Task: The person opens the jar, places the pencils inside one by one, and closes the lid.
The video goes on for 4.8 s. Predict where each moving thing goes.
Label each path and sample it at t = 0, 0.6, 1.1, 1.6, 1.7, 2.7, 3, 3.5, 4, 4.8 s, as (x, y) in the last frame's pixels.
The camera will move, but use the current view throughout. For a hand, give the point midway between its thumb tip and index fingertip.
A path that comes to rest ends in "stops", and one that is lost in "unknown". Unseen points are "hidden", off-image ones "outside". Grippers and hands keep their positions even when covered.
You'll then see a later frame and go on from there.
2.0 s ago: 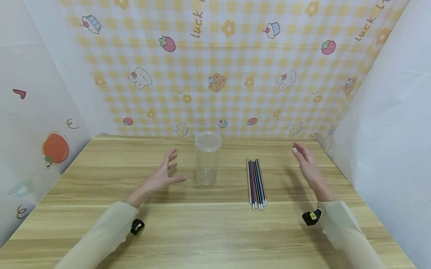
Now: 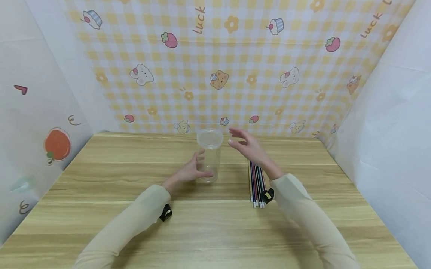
right hand: (227, 134) (207, 136) (204, 136) (203, 137) (203, 138) (202, 138) (204, 137) (200, 134) (202, 136) (197, 138)

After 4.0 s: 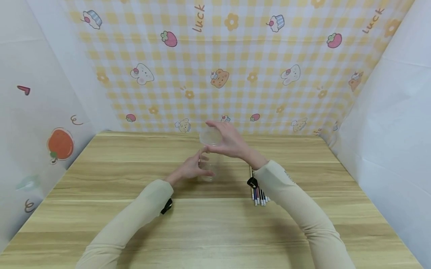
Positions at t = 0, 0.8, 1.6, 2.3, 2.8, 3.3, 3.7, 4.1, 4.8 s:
clear plastic jar lid: (211, 136) (211, 136) (212, 136) (212, 134) (215, 125) (229, 115) (235, 119) (242, 120) (255, 131)
right hand: (202, 135) (197, 137) (198, 134) (201, 135) (205, 123) (225, 111) (234, 114) (241, 116) (257, 128)

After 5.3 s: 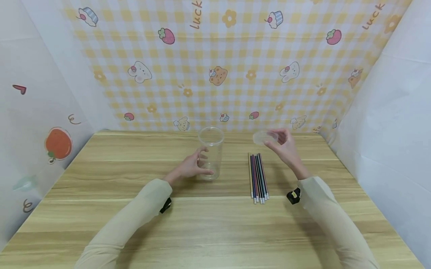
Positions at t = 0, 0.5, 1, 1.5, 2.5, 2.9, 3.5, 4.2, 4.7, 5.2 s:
clear plastic jar lid: (265, 138) (277, 146) (284, 154) (285, 160) (286, 165) stops
right hand: (267, 136) (281, 145) (286, 150) (286, 154) (287, 162) (288, 158) (274, 154) (264, 161) (261, 162) (260, 163)

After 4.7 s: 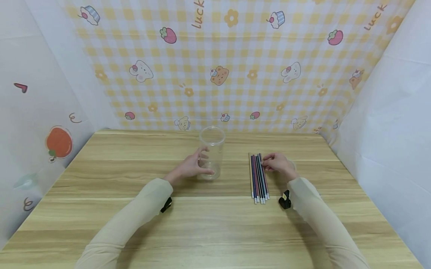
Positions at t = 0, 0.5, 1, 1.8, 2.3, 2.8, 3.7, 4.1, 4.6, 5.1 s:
red striped pencil: (265, 176) (265, 177) (269, 178) (271, 162) (272, 157) (271, 152) (261, 146) (265, 132) (267, 121) (248, 123)
right hand: (261, 162) (261, 163) (262, 162) (270, 145) (275, 140) (278, 138) (270, 134) (277, 123) (284, 113) (263, 115)

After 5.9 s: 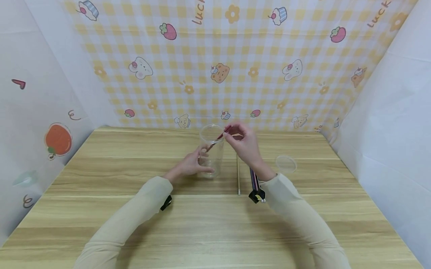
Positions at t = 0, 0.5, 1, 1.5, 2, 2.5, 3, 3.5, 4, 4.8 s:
red striped pencil: (217, 140) (220, 145) (220, 147) (211, 150) stops
right hand: (223, 131) (220, 133) (219, 133) (220, 130) (239, 123) (241, 135) (242, 142) (241, 148) (240, 150) (234, 157)

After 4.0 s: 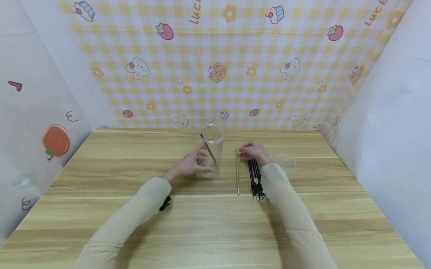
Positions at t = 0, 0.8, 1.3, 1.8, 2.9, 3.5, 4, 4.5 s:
yellow pencil: (237, 172) (237, 172) (237, 172) (239, 164) (248, 130) (258, 108) (243, 112) (225, 126)
right hand: (238, 149) (232, 157) (233, 157) (236, 144) (260, 113) (278, 93) (260, 96) (238, 103)

